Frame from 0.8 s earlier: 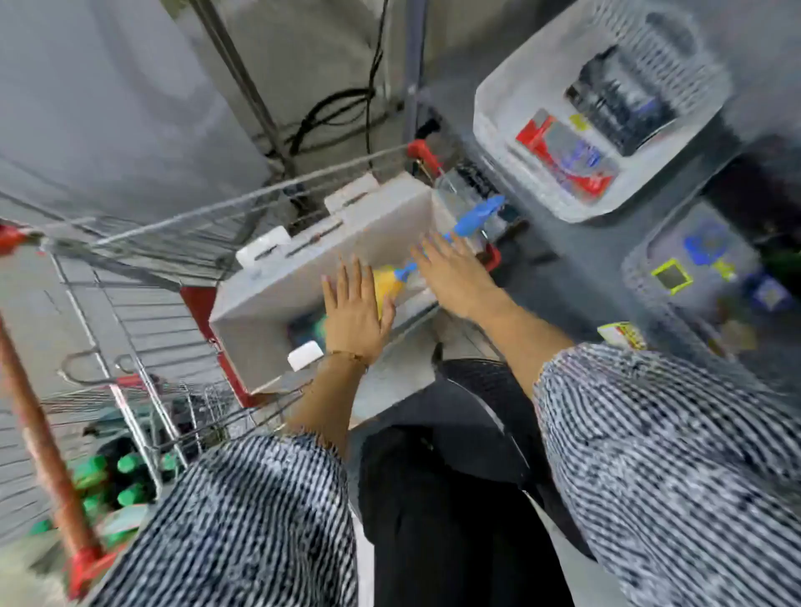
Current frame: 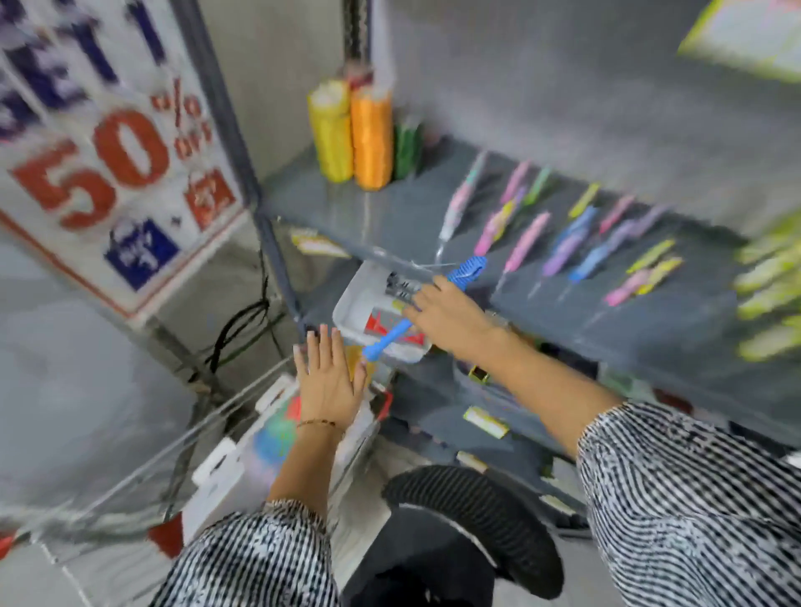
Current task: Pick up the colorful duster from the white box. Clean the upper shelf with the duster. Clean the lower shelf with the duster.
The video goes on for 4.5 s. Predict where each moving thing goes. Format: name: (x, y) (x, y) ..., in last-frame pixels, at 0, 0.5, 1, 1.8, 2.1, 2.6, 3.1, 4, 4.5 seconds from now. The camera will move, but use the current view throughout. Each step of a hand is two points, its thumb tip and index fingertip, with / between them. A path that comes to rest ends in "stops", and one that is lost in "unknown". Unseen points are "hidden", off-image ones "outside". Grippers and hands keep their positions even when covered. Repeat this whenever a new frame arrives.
rainbow feather duster with blue handle: (352, 363) outside hidden hidden hidden hidden outside outside outside
left hand: (360, 361)/(332, 336) outside outside outside outside outside outside outside outside
right hand: (431, 325)/(429, 322) outside unknown

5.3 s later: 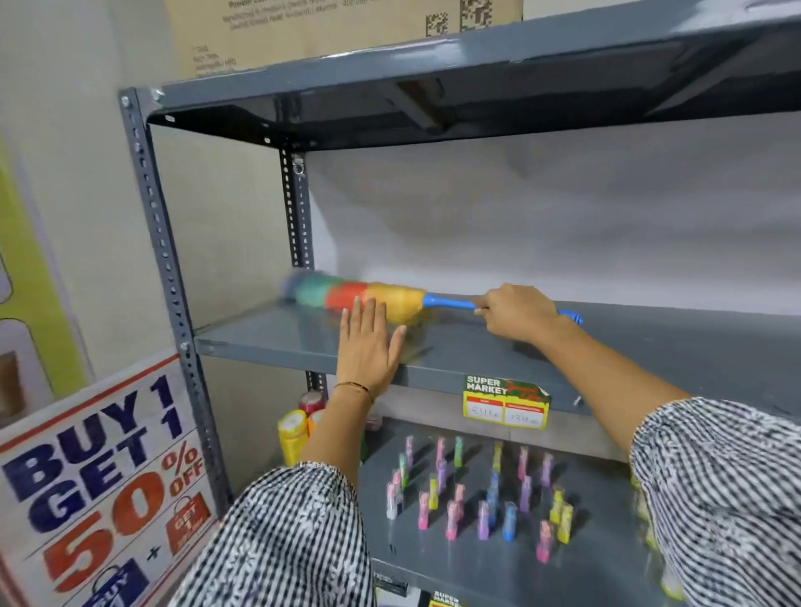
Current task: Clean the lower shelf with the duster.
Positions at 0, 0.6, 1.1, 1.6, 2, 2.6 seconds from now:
rainbow feather duster with blue handle: (397, 302) (403, 296) (321, 307) (439, 338) (283, 422) outside
left hand: (398, 326)/(378, 298) (402, 332)/(386, 307) (392, 329)/(360, 296) (400, 336)/(379, 303) (355, 408)/(360, 409) outside/(332, 602)
right hand: (482, 308)/(480, 307) (470, 308)/(470, 307) (431, 315)/(424, 316) (525, 389)/(524, 381) (444, 470)/(438, 467) (424, 605)/(418, 594)

